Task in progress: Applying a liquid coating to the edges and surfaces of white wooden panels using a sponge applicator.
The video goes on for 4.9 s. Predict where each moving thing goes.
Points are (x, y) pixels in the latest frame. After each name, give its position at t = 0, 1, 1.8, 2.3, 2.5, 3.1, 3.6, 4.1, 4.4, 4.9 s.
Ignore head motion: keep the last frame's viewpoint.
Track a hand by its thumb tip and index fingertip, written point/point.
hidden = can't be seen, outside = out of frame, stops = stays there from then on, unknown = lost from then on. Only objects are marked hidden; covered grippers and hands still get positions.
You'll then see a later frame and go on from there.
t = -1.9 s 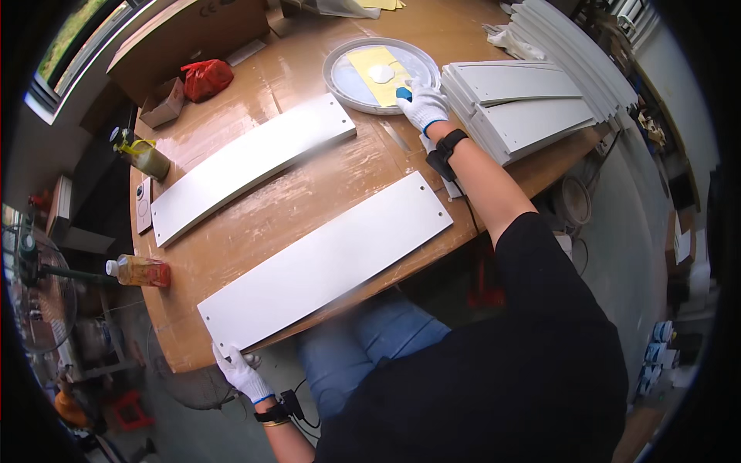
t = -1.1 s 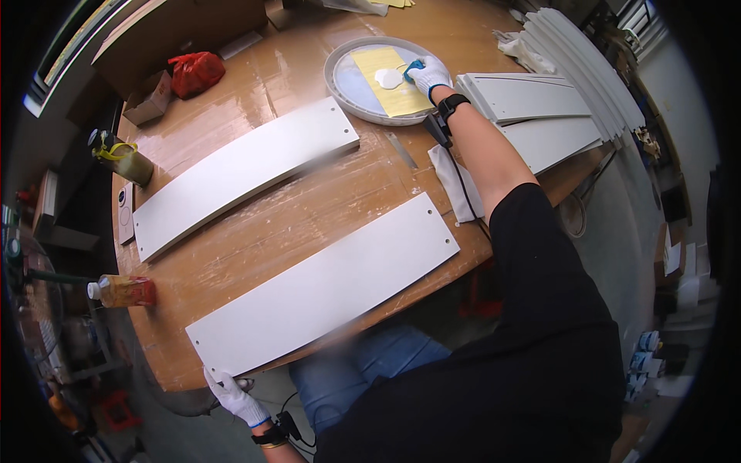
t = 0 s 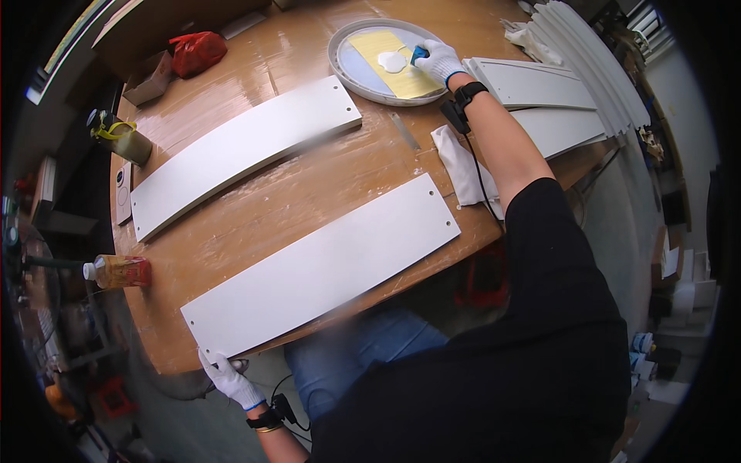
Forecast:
blue sponge applicator: (419, 54) (427, 154) (428, 156) (436, 152) (434, 153) (436, 157) (332, 277) (199, 282) (188, 283) (185, 283)
left hand: (216, 353)/(202, 346) (214, 350)/(200, 343) (214, 350)/(200, 343) (213, 350)/(200, 343) (212, 351)/(200, 344) (208, 349)/(196, 342) (222, 347)/(207, 341) (224, 348)/(214, 338) stops
right hand: (419, 61)/(419, 48) (428, 166)/(423, 144) (428, 166)/(423, 144) (433, 164)/(430, 141) (435, 163)/(432, 140) (434, 165)/(434, 143) (339, 280)/(330, 239) (200, 288)/(193, 262) (189, 288)/(181, 268) (186, 285)/(178, 268)

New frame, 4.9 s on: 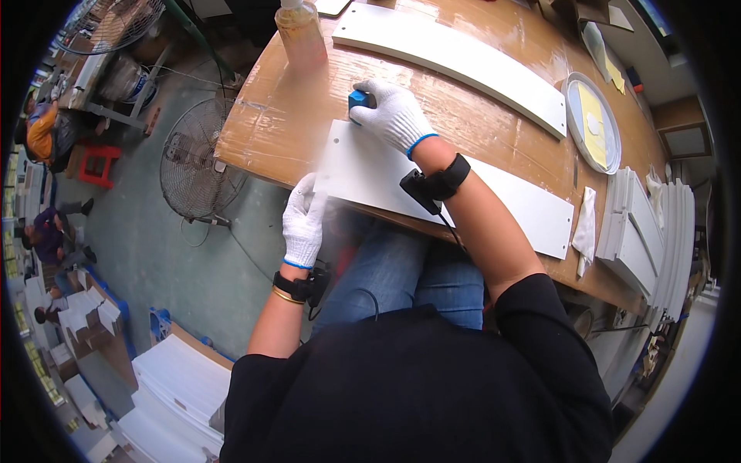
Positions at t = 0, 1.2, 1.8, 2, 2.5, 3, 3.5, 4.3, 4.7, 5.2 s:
blue sponge applicator: (358, 104) (404, 117) (415, 121) (439, 141) (583, 209) (598, 149) (598, 156) (594, 167) (595, 164) (514, 250)
left hand: (321, 189)/(314, 175) (307, 195)/(308, 180) (307, 200)/(307, 183) (313, 197)/(305, 177) (316, 182)/(308, 167) (312, 185)/(305, 173) (308, 186)/(304, 174) (326, 181)/(316, 176) (329, 180)/(318, 176) (305, 178)/(305, 174)
right hand: (358, 106)/(358, 89) (404, 120)/(405, 100) (411, 127)/(416, 103) (443, 147)/(446, 122) (587, 209)/(593, 195) (597, 151)/(600, 139) (586, 190)/(592, 172) (584, 167)/(592, 150) (591, 167)/(599, 155) (507, 258)/(518, 234)

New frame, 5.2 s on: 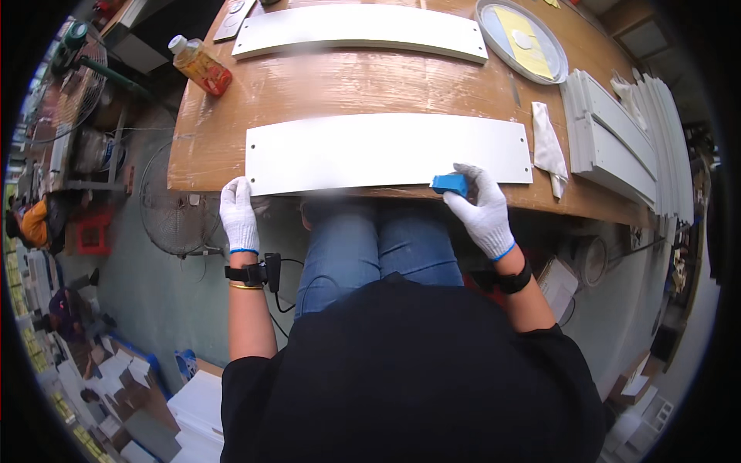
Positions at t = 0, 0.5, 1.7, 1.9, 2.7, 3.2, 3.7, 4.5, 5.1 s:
blue sponge applicator: (449, 184) (433, 188) (442, 190) (459, 192) (454, 192) (454, 192) (484, 190) (497, 189) (508, 190)
right hand: (450, 196)/(456, 168) (430, 197)/(437, 179) (441, 198)/(447, 180) (451, 199)/(459, 181) (449, 198)/(455, 179) (452, 199)/(458, 182) (480, 197)/(488, 181) (494, 195)/(503, 181) (504, 194)/(513, 181)

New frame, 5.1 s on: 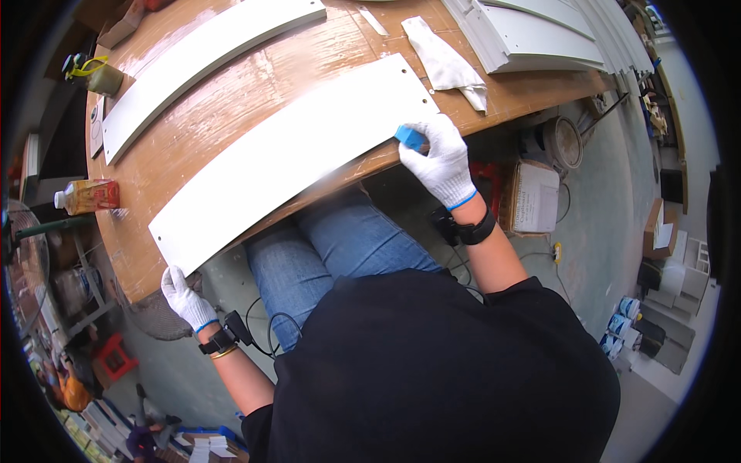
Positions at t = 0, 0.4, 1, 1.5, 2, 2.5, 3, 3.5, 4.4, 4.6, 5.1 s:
white curved wooden panel: (287, 156) (287, 156) (287, 156) (287, 156) (287, 156) (287, 156) (302, 165) (284, 159) stops
blue sponge applicator: (410, 138) (396, 145) (421, 133) (386, 104) outside stops
white cloth: (446, 64) (446, 64) (446, 64) (446, 64) (446, 64) (446, 64) (446, 64) (446, 64) (428, 45) (434, 49) (271, 134)
left hand: (172, 269)/(173, 265) (171, 269)/(171, 265) (170, 269)/(171, 266) (172, 269)/(172, 266) (180, 266)/(178, 265) (180, 266)/(181, 259) (203, 280)/(183, 272) (195, 301)/(181, 286) (168, 263)/(179, 247) (172, 277)/(175, 262) (187, 272)/(179, 260)
right hand: (409, 144)/(411, 124) (401, 151)/(401, 130) (419, 139)/(423, 121) (384, 115)/(385, 84) outside (358, 79)/(351, 70) (328, 179)/(323, 202) (299, 188)/(288, 177) (424, 59)/(431, 26) (424, 39)/(421, 21) (257, 155)/(245, 117)

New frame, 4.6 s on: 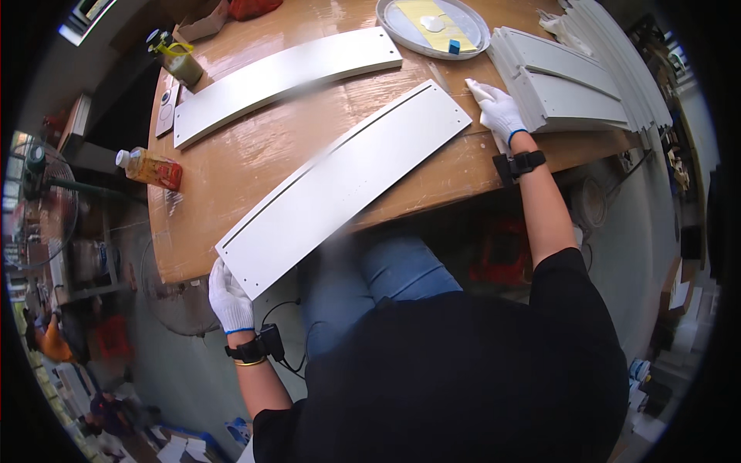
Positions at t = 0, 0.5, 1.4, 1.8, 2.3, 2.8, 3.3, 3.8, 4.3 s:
blue sponge applicator: (454, 46) (454, 46) (454, 46) (454, 46) (454, 46) (454, 46) (454, 47) (401, 83) (246, 245)
white cloth: (486, 109) (345, 162) (443, 115) (279, 272) (437, 167) (493, 148) stops
left hand: (217, 268)/(222, 256) (235, 266)/(229, 254) (235, 262)/(227, 255) (236, 262)/(229, 255) (236, 259)/(227, 251) (230, 265)/(226, 261) (232, 271)/(232, 274) (241, 266)/(250, 262) (241, 270)/(255, 262)
right hand: (480, 99)/(478, 81) (330, 175)/(325, 139) (434, 123)/(431, 101) (272, 294)/(248, 287) (442, 167)/(423, 154) (476, 84)/(468, 61) (458, 53)/(449, 40) (401, 89)/(395, 74) (251, 254)/(238, 236)

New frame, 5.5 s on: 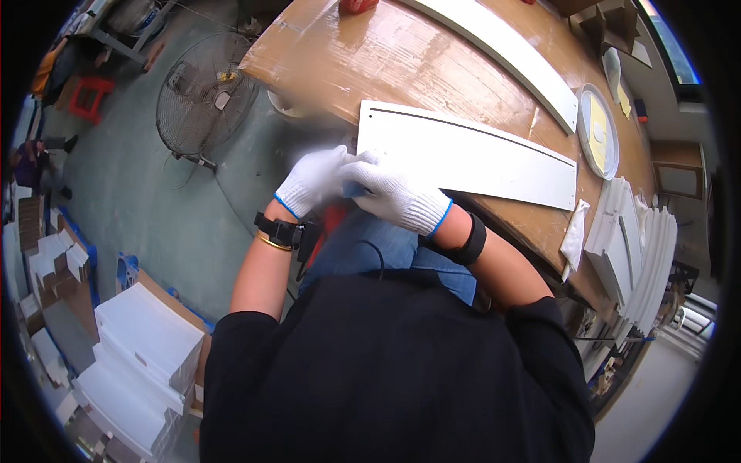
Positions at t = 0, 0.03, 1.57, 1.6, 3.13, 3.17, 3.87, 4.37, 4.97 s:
white curved wooden panel: (477, 159) (476, 159) (481, 168) (476, 167) (500, 178) (499, 177) (465, 161) (461, 150) (463, 155)
blue sponge applicator: (353, 188) (353, 184) (608, 151) (606, 151) (619, 171) (619, 171) (619, 171) (595, 149) (613, 156)
left hand: (341, 145)/(359, 157) (342, 145)/(359, 156) (347, 134)/(364, 139) (347, 135)/(364, 139) (313, 155)/(327, 145) (315, 155)/(330, 145) (333, 135)/(346, 132) (325, 86)/(339, 83) (332, 84)/(347, 85)
right hand: (359, 190)/(348, 171) (360, 189)/(346, 170) (595, 147)/(598, 145) (597, 149)/(598, 146) (508, 216)/(488, 208) (507, 216)/(486, 208) (536, 183)/(523, 189) (591, 148)/(595, 150) (607, 151)/(612, 154)

